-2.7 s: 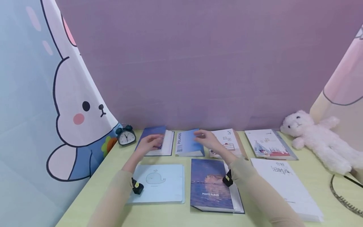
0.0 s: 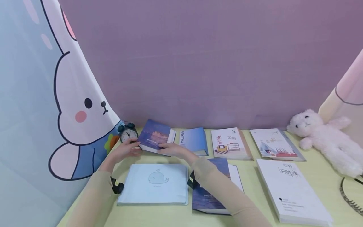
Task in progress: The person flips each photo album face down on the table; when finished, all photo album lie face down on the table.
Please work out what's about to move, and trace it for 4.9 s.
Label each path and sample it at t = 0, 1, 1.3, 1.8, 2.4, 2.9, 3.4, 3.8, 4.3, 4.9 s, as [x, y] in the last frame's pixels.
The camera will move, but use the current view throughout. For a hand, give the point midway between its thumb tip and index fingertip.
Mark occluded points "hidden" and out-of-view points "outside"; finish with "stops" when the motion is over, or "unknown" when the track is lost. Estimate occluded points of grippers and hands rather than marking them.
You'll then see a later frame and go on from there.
purple sunset photo album: [157, 136] [156, 133] [161, 133] [165, 133] [163, 136] [159, 140] [158, 141] stops
left hand: [138, 141] [141, 129] [151, 130] [157, 133] [160, 139] [151, 145] [143, 148] [142, 148] [139, 149] [137, 152]
right hand: [156, 148] [151, 136] [157, 129] [163, 128] [167, 136] [167, 142] [168, 147] [166, 148] [166, 148] [163, 151]

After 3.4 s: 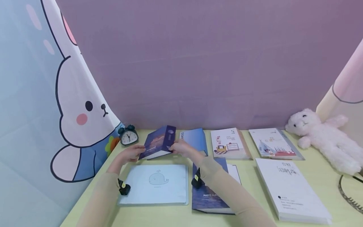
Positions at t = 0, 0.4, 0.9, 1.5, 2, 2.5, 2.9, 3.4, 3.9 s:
left hand: [143, 149] [142, 149] [140, 150] [137, 153] [139, 152] [141, 142] [157, 138] [179, 142] [215, 146]
right hand: [168, 148] [166, 149] [166, 149] [163, 152] [162, 151] [165, 141] [183, 132] [210, 132] [240, 151]

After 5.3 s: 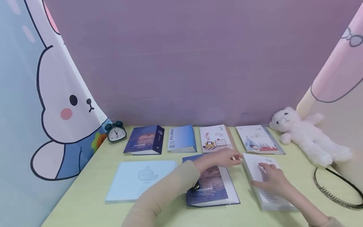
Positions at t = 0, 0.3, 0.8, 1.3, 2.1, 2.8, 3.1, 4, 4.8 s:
white photo album with black text: [269, 181] [269, 181] [269, 180] [263, 178] [264, 168] [271, 169] [272, 170] [270, 176] [266, 179]
left hand: [243, 161] [241, 154] [240, 157] [238, 155] [245, 144] [251, 147] [257, 159] [254, 171] [248, 172]
right hand: [256, 174] [256, 181] [256, 183] [259, 179] [272, 164] unknown

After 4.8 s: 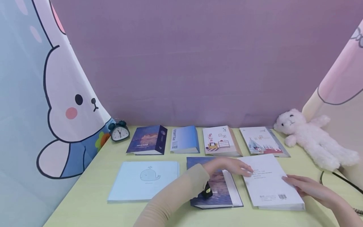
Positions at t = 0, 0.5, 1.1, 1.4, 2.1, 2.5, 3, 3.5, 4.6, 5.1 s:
purple sunset photo album: [213, 182] [213, 182] [213, 182] [213, 182] [213, 182] [213, 182] [213, 182] [213, 182] [208, 175] [201, 169]
left hand: [252, 174] [250, 169] [248, 167] [243, 160] [216, 151] [198, 154] [186, 157] [190, 167] [193, 153] [190, 146]
right hand: [288, 178] [285, 175] [285, 172] [277, 158] [236, 155] [215, 162] [205, 173] [207, 174] [205, 166] [200, 157]

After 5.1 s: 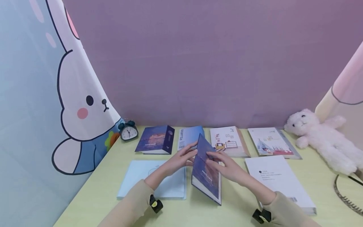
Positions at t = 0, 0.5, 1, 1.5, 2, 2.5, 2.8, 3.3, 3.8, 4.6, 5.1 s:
purple sunset photo album: [208, 170] [211, 167] [214, 166] [214, 171] [217, 173] [218, 176] [219, 177] stops
left hand: [196, 146] [203, 148] [205, 150] [210, 161] [210, 169] [207, 174] [207, 175] [206, 175] [204, 173] stops
right hand: [206, 158] [210, 150] [216, 150] [223, 155] [229, 159] [232, 166] [232, 170] [232, 174] [229, 176] stops

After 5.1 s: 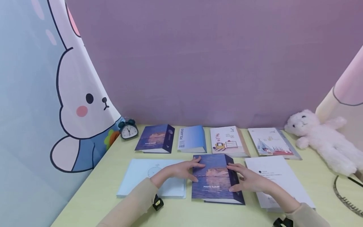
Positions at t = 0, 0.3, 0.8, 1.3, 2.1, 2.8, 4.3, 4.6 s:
left hand: [201, 173] [201, 174] [195, 160] [174, 151] [130, 156] [127, 166] [141, 149] [140, 145]
right hand: [226, 177] [226, 178] [220, 163] [197, 159] [159, 159] [153, 175] [152, 168] [146, 168]

